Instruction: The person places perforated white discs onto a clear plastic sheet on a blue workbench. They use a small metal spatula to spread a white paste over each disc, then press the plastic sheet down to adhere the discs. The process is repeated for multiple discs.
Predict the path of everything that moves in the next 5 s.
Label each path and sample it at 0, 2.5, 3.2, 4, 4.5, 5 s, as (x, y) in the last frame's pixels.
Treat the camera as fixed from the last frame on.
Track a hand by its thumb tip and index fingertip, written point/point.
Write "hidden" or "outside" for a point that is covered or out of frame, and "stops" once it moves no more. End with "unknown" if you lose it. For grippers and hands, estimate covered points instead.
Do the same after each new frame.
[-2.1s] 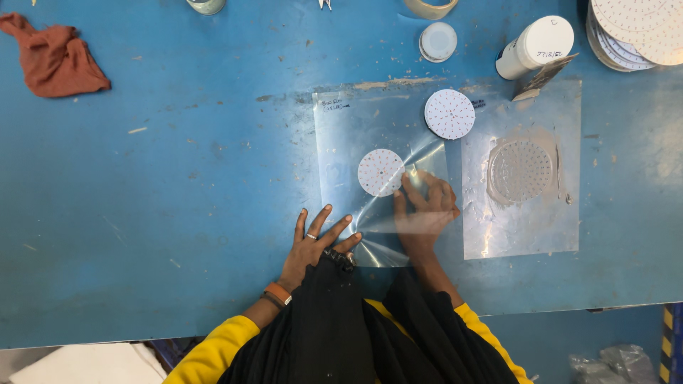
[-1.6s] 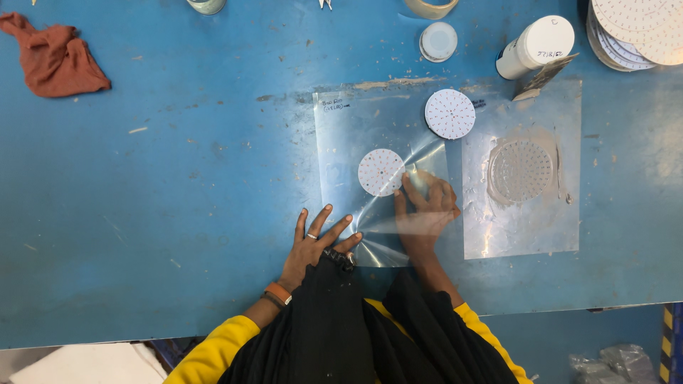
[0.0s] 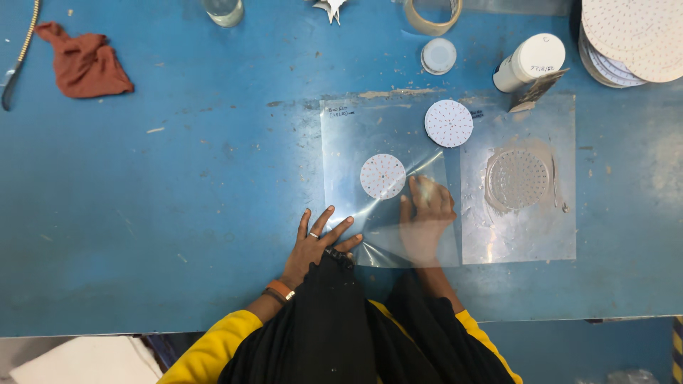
clear plastic stencil sheet: (388, 181) (369, 243) stops
small metal spatula: (537, 91) (497, 115) (503, 160) (492, 163) (406, 166) (391, 168)
left hand: (350, 257)/(363, 236) (466, 278)/(463, 246) (459, 263)/(452, 230) (439, 251)/(432, 219) (416, 255)/(405, 221) (418, 253)/(406, 220)
right hand: (404, 198)/(412, 179) (510, 109)/(488, 113) (526, 151)/(503, 149) (494, 165)/(483, 154) (412, 164)/(402, 154) (411, 169)/(392, 166)

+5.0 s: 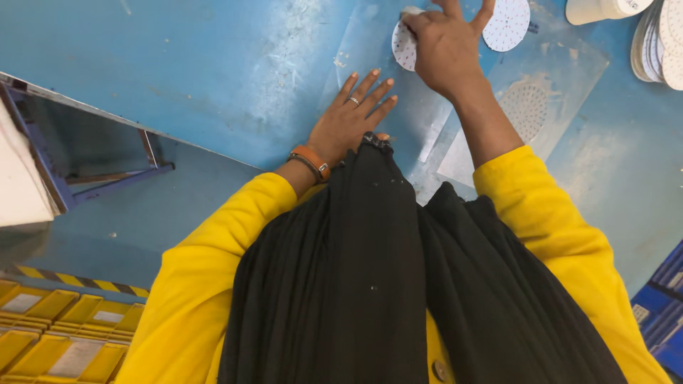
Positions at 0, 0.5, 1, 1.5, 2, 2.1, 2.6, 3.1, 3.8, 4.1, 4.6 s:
small metal spatula: (411, 21) (412, 76) (433, 22) (416, 67) (417, 66) (419, 76) (439, 36) (440, 23) (418, 70) (455, 40) (558, 70)
right hand: (427, 39)/(408, 23) (428, 83)/(412, 76) (461, 32)/(437, 29) (432, 81)/(420, 66) (432, 72)/(418, 66) (435, 85)/(421, 78) (459, 44)/(438, 39) (451, 30)/(435, 24) (438, 70)/(416, 70) (467, 49)/(444, 40) (557, 76)/(552, 59)

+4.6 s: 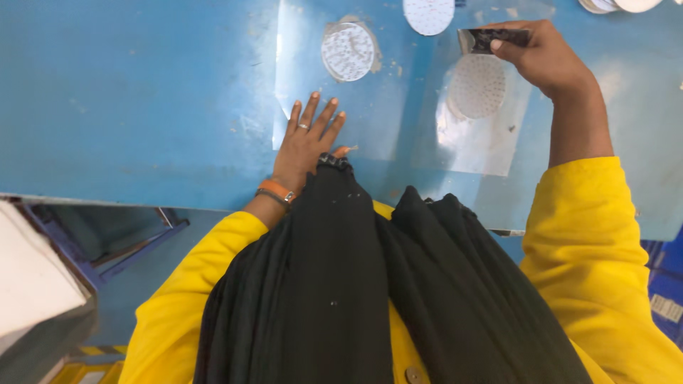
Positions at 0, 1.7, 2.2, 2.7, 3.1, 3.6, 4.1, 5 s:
small metal spatula: (492, 41) hidden (377, 61) (355, 70) (338, 77) (341, 28) (372, 74) outside
left hand: (346, 149)/(343, 113) (344, 154)/(340, 117) (345, 152)/(340, 115) (346, 150)/(341, 113) (344, 150)/(339, 113) (344, 151)/(340, 114) (342, 151)/(338, 115) (318, 169)/(328, 149)

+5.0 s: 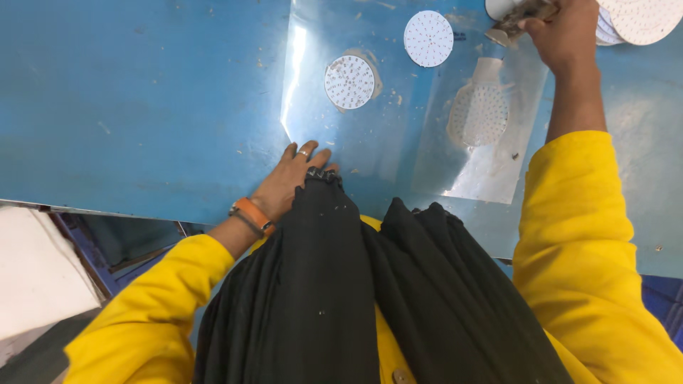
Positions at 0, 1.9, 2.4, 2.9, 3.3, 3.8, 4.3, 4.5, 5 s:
perforated white disc: (349, 82) (328, 158) (358, 147) (378, 181) (532, 174) (580, 189) stops
perforated white disc: (428, 38) (428, 38) (428, 38) (428, 38) (428, 38) (428, 38) (421, 65) (424, 65) (405, 94)
clear plastic stencil sheet: (350, 87) hidden hidden hidden (340, 73) (372, 91) (362, 92) stops
small metal spatula: (520, 20) hidden hidden hidden hidden hidden (495, 62) hidden hidden
right hand: (534, 30)/(550, 10) (335, 157)/(315, 145) (400, 169)/(393, 151) (365, 196)/(361, 179) (526, 193)/(522, 178) (473, 121)/(474, 108) (430, 62)/(447, 57) (442, 59)/(449, 56) unknown

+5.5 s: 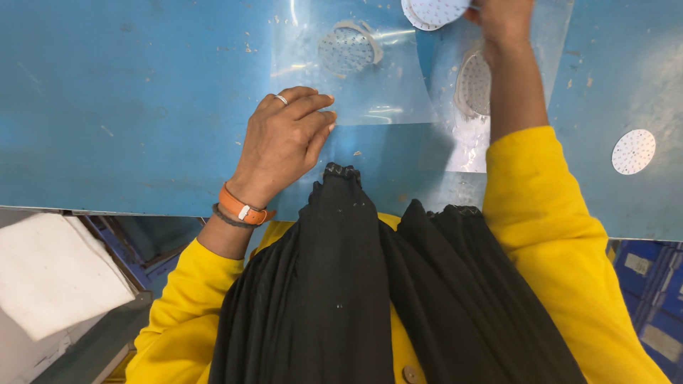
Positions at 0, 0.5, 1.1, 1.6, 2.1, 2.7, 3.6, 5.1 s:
perforated white disc: (387, 86) (368, 120) (353, 100) (357, 88) (351, 65) (351, 64) (348, 64) (350, 69)
clear plastic stencil sheet: (348, 51) (374, 78) (342, 108) (350, 94) (349, 87) (349, 79) (349, 83) (349, 90)
left hand: (328, 125)/(330, 118) (333, 96)/(330, 94) (331, 151)/(331, 143) (303, 159)/(310, 141) (306, 166)/(313, 146) (296, 163)/(311, 142) stops

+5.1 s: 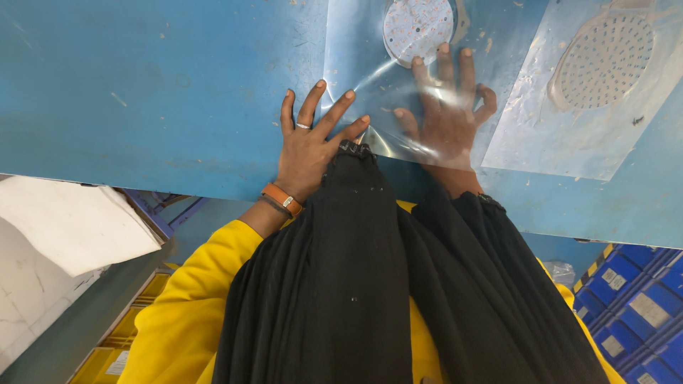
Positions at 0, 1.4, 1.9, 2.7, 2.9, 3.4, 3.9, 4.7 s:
left hand: (346, 141)/(370, 119) (353, 147)/(368, 124) (353, 147)/(370, 125) (359, 149)/(369, 124) (358, 148)/(371, 123) (360, 149)/(370, 123) (365, 151)/(370, 122) (365, 152)/(370, 121)

